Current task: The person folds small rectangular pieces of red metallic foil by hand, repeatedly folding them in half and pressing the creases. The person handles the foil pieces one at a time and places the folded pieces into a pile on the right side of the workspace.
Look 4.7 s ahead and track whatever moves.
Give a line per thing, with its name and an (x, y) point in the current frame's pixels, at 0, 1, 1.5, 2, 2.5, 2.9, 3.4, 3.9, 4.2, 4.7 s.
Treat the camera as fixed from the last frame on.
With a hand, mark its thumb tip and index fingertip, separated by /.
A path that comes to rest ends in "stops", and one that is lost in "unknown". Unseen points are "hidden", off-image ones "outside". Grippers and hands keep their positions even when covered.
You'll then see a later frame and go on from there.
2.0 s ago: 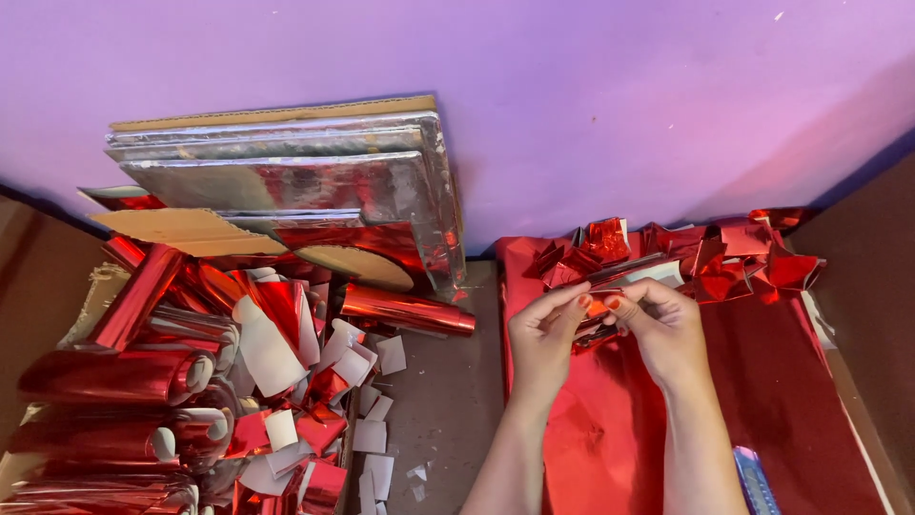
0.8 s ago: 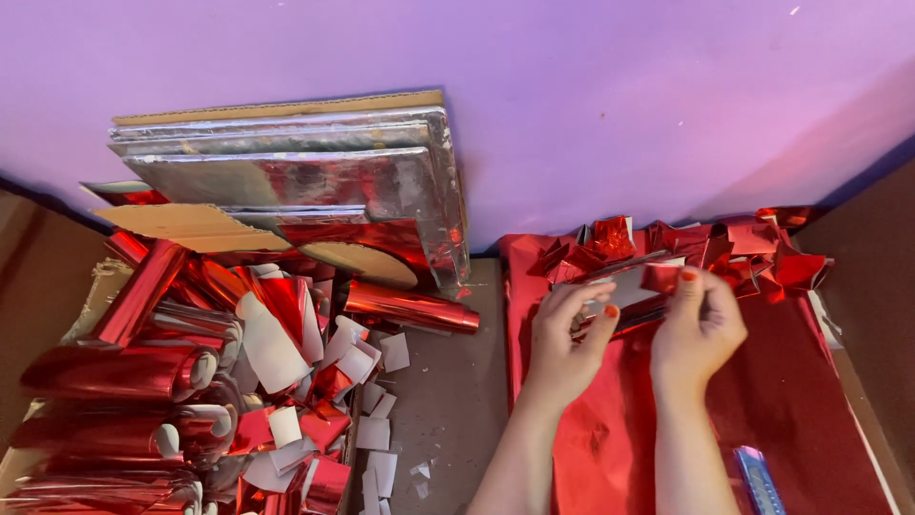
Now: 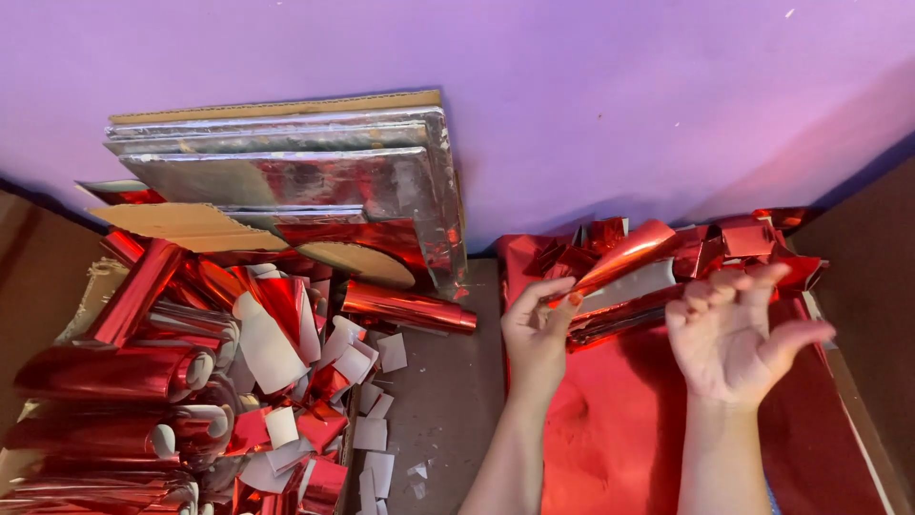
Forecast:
red metallic foil piece: (618, 259) (634, 309) (633, 292) (560, 281) (609, 305) (601, 310) (611, 313) (590, 297) (587, 293) (577, 292)
left hand: (577, 295)/(572, 282) (538, 294)/(586, 313) (567, 352)/(619, 304) (547, 293)/(529, 258) (611, 305)/(603, 309) (591, 296)/(591, 288) (603, 300)/(602, 289) (567, 293)/(556, 282) (567, 291)/(554, 282) (551, 289)/(542, 281)
right hand: (828, 329)/(776, 268) (691, 331)/(705, 325) (684, 328)/(693, 324) (587, 339)/(583, 326) (624, 290)/(647, 284) (606, 296)/(626, 267) (613, 288)/(621, 283) (590, 310)/(602, 283) (612, 286)/(617, 306) (612, 300)/(607, 319)

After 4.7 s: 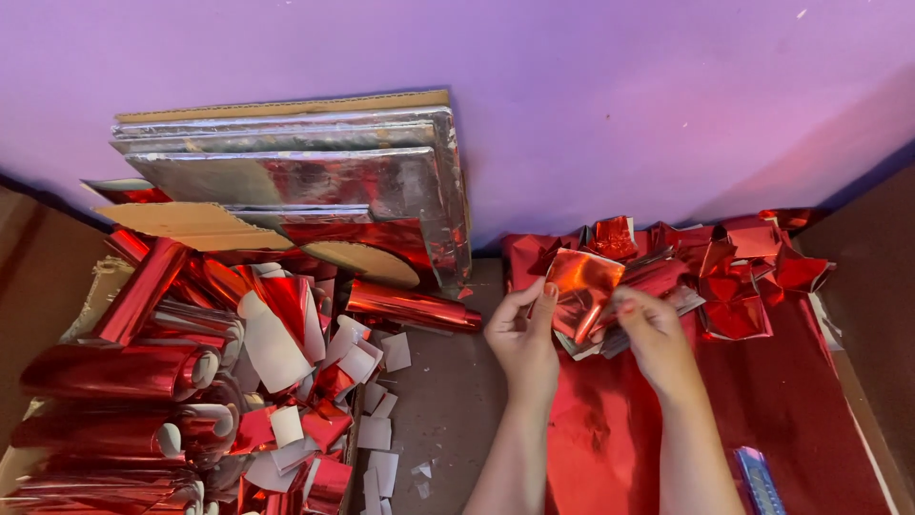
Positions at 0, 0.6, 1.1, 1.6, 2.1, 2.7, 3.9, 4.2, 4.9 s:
red metallic foil piece: (582, 292) (572, 284) (581, 306) (588, 293) (626, 277) (610, 274) (601, 283) (603, 301) (586, 285)
left hand: (556, 289)/(547, 281) (547, 283)/(535, 265) (551, 286)/(553, 265) (584, 292)/(566, 253) (592, 296)/(586, 282) (582, 299)/(579, 283) (574, 307)/(576, 270) (584, 297)/(582, 280) (582, 295)/(566, 269)
right hand: (616, 300)/(611, 319) (587, 299)/(588, 321) (619, 312)/(605, 301) (598, 307)/(600, 285) (613, 295)/(614, 291) (592, 305)/(599, 309) (612, 286)/(606, 307) (611, 305)/(603, 290) (615, 298)/(603, 285)

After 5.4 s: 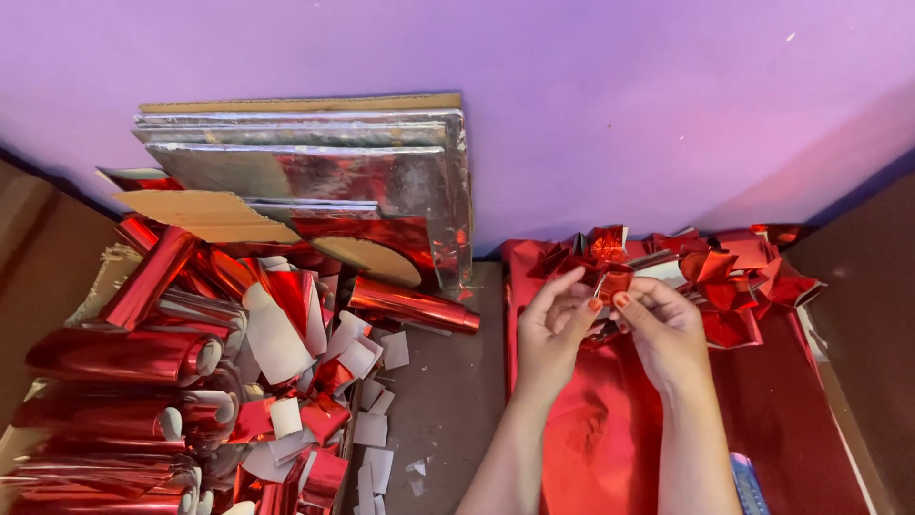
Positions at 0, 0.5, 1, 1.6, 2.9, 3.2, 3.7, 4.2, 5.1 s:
red metallic foil piece: hidden hidden hidden hidden (613, 299) (588, 252) (641, 301) (584, 279) (613, 294)
left hand: (601, 302)/(582, 270) (591, 299)/(586, 283) (587, 300)/(589, 282) (601, 313)/(603, 289) (571, 290)/(572, 284) (536, 291)/(542, 295) (579, 300)/(576, 302) (556, 289)/(542, 264) (593, 299)/(585, 274)
right hand: (617, 298)/(616, 290) (613, 296)/(612, 295) (609, 293)/(604, 309) (627, 279)/(611, 304) (793, 322)/(719, 252) (665, 285)/(667, 258) (692, 279)/(683, 253) (602, 296)/(585, 268) (611, 286)/(617, 279)

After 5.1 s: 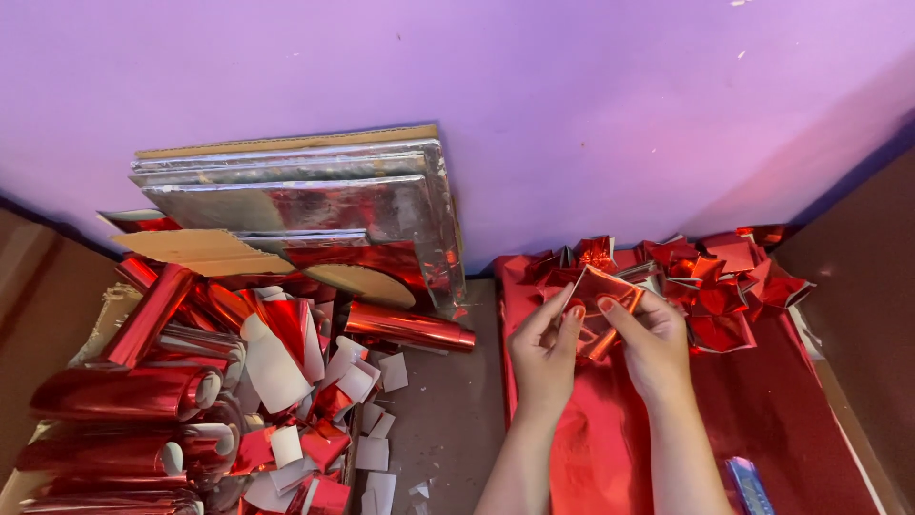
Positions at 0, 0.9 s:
red metallic foil piece: (599, 308) (564, 302)
left hand: (579, 313)/(570, 290) (536, 302)/(525, 284)
right hand: (596, 300)/(602, 292) (579, 319)/(576, 329)

